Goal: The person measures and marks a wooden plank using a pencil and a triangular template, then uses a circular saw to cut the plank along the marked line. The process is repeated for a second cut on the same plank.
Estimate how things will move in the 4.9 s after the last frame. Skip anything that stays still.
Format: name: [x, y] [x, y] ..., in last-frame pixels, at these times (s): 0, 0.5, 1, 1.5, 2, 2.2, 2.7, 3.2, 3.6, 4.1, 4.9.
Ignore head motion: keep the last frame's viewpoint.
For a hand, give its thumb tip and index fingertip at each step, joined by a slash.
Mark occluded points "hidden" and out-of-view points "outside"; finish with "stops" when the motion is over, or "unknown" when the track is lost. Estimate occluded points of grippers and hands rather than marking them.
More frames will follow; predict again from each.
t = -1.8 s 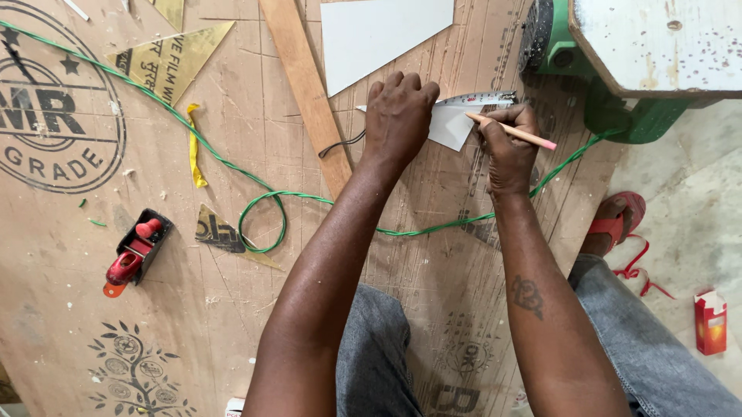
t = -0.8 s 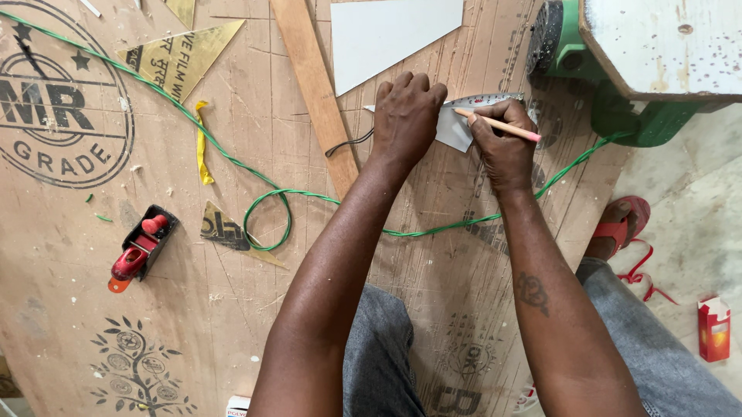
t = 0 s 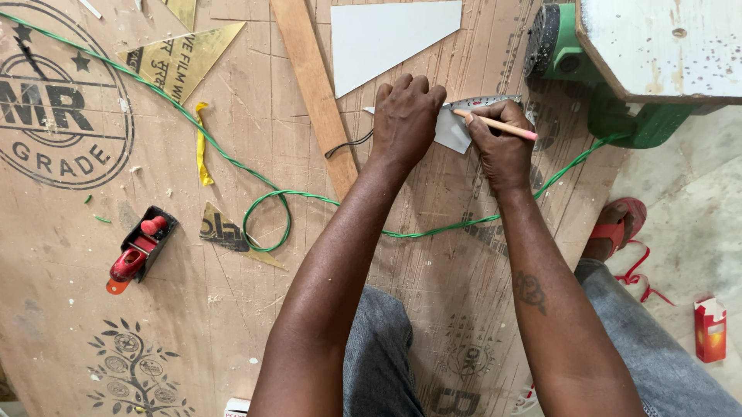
pencil with pink end: [495, 124] [529, 156] [523, 179] [521, 178] [520, 177] [519, 177] [519, 175] [511, 173] [488, 161] [484, 159] [483, 157]
blue tape measure: [427, 110] [422, 114] [421, 143] [422, 142] stops
left hand: [428, 101]/[432, 104] [421, 100]/[429, 107] [417, 135]/[421, 141] [421, 131]/[421, 139] stops
right hand: [469, 117]/[476, 118] [512, 143]/[515, 141] [504, 168]/[508, 166] [503, 165]/[507, 165] [502, 165]/[506, 164] [501, 165]/[505, 164] [499, 163]/[503, 162] [492, 161]/[496, 159] [465, 152]/[470, 152] [461, 151]/[465, 149] [460, 149]/[463, 148]

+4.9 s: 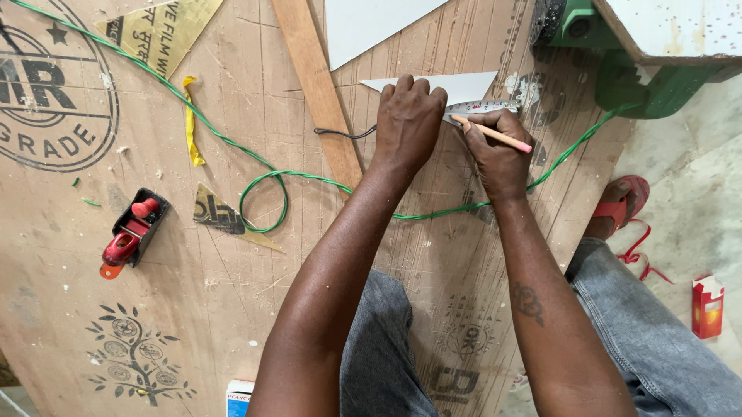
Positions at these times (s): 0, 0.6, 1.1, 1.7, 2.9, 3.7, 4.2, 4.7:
pencil with pink end: [492, 133] [491, 132] [491, 132] [459, 209] [411, 208] [445, 227] [452, 226] [451, 177]
blue tape measure: [428, 111] [428, 111] [429, 112] [298, 166] [234, 104] stops
long wooden strip: [307, 59] [307, 59] [307, 59] [307, 59] [364, 151] [389, 153] [406, 122] [424, 63]
white triangular piece: [454, 90] [454, 90] [454, 90] [454, 90] [454, 90] [459, 85] [465, 69] [454, 54]
white four-sided panel: [373, 17] [373, 17] [373, 17] [373, 17] outside outside stops
left hand: [428, 102]/[427, 111] [426, 103]/[426, 111] [425, 104]/[426, 111] [277, 129]/[277, 126] [355, 43]/outside [412, 93]/[413, 65] outside [387, 63]/[388, 48]
right hand: [467, 124]/[470, 123] [466, 125]/[470, 123] [468, 125]/[471, 124] [431, 203]/[449, 183] [398, 211]/[412, 190] [424, 230]/[445, 205] [422, 220]/[456, 201] [418, 178]/[458, 151]

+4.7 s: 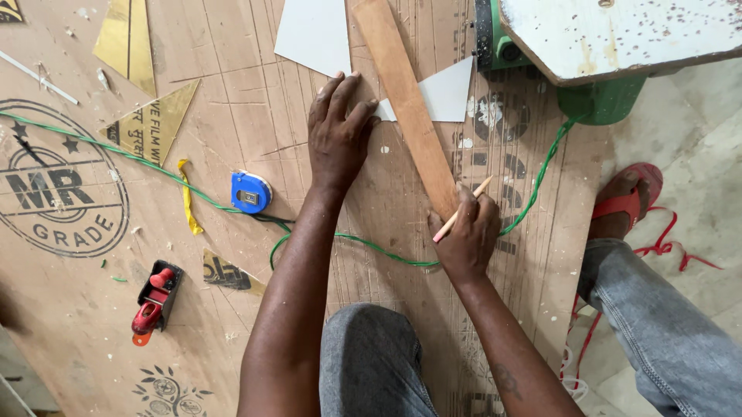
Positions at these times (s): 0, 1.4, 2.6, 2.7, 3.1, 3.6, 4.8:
pencil with pink end: [461, 210] [453, 199] [448, 206] [447, 207] [447, 207] [448, 206] [453, 198]
left hand: [374, 119]/[371, 106] [388, 123]/[406, 91] [390, 121]/[405, 92] [389, 121]/[405, 91] [385, 124]/[403, 94] [386, 122]/[405, 93] [434, 154]/[406, 81]
right hand: [430, 215]/[462, 184] [437, 202]/[461, 165] [436, 208]/[461, 167] [435, 208]/[460, 167] [435, 209]/[459, 168] [434, 209]/[461, 167] [435, 207]/[462, 179]

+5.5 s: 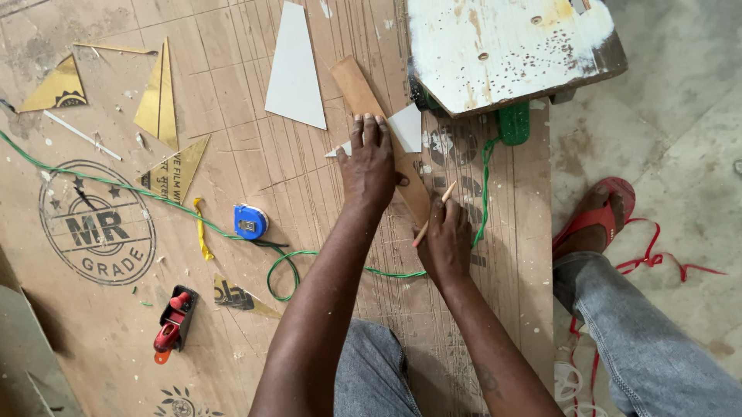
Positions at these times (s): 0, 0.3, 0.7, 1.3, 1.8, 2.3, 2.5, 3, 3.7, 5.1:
pencil with pink end: [435, 213] [436, 211] [399, 248] [326, 254] stops
long wooden strip: [387, 148] [387, 146] [392, 145] [386, 157] [392, 147] [394, 140] [394, 140] [398, 133] [395, 133] [387, 157]
green circular saw: [504, 60] [504, 60] [504, 60] [485, 32] [463, 157] [424, 172] [423, 168] [407, 169] [410, 158] [502, 35]
left hand: [406, 182]/[378, 116] [409, 185]/[379, 114] [407, 178]/[379, 115] [399, 176]/[373, 115] [406, 170]/[384, 109] [382, 139]/[384, 108] [383, 136]/[386, 108] [388, 135]/[393, 109] [390, 140]/[396, 115] [404, 188]/[373, 123]
right hand: [422, 229]/[438, 194] [429, 223]/[438, 194] [413, 243]/[400, 218] [529, 84]/[518, 77] [532, 178]/[547, 144] [493, 201]/[504, 176] [491, 205]/[500, 180] [476, 193]/[478, 173] [471, 183]/[473, 160] [598, 58]/[581, 61]

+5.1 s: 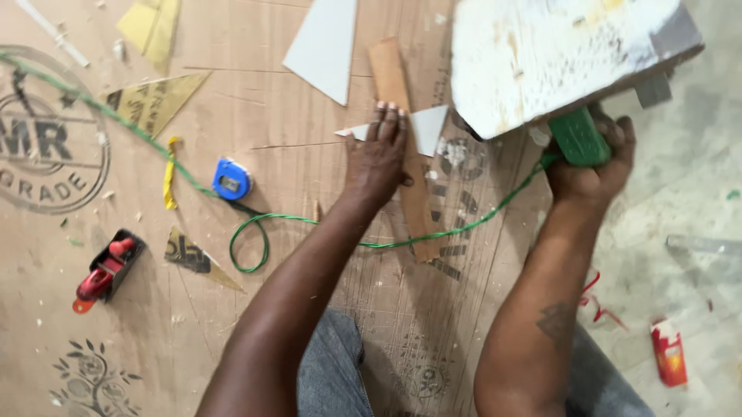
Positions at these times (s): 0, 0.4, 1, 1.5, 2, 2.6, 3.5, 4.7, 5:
green circular saw: [566, 72] [567, 84] [564, 103] [555, 100] stops
left hand: [412, 186]/[403, 112] [418, 191]/[405, 110] [410, 187]/[402, 109] [411, 187]/[405, 109] [409, 186]/[405, 111] [395, 146]/[378, 87] [395, 133]/[395, 98] stops
right hand: [627, 122]/[615, 119] [579, 124]/[569, 115] [571, 154]/[550, 142] [437, 241]/[449, 224] [416, 244]/[444, 220] [415, 243]/[439, 224] [409, 241]/[438, 218] stops

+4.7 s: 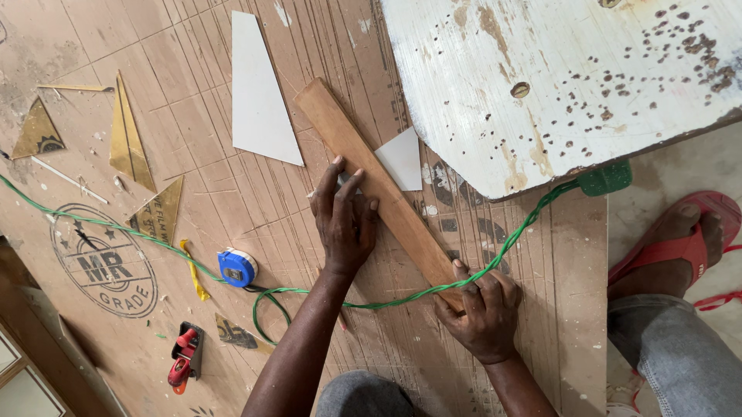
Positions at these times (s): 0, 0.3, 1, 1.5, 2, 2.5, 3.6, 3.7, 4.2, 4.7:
left hand: [372, 198]/[357, 173] [372, 199]/[358, 172] [373, 197]/[361, 169] [373, 197]/[363, 171] [376, 198]/[365, 171] [380, 199]/[368, 173] [389, 204]/[367, 173] stops

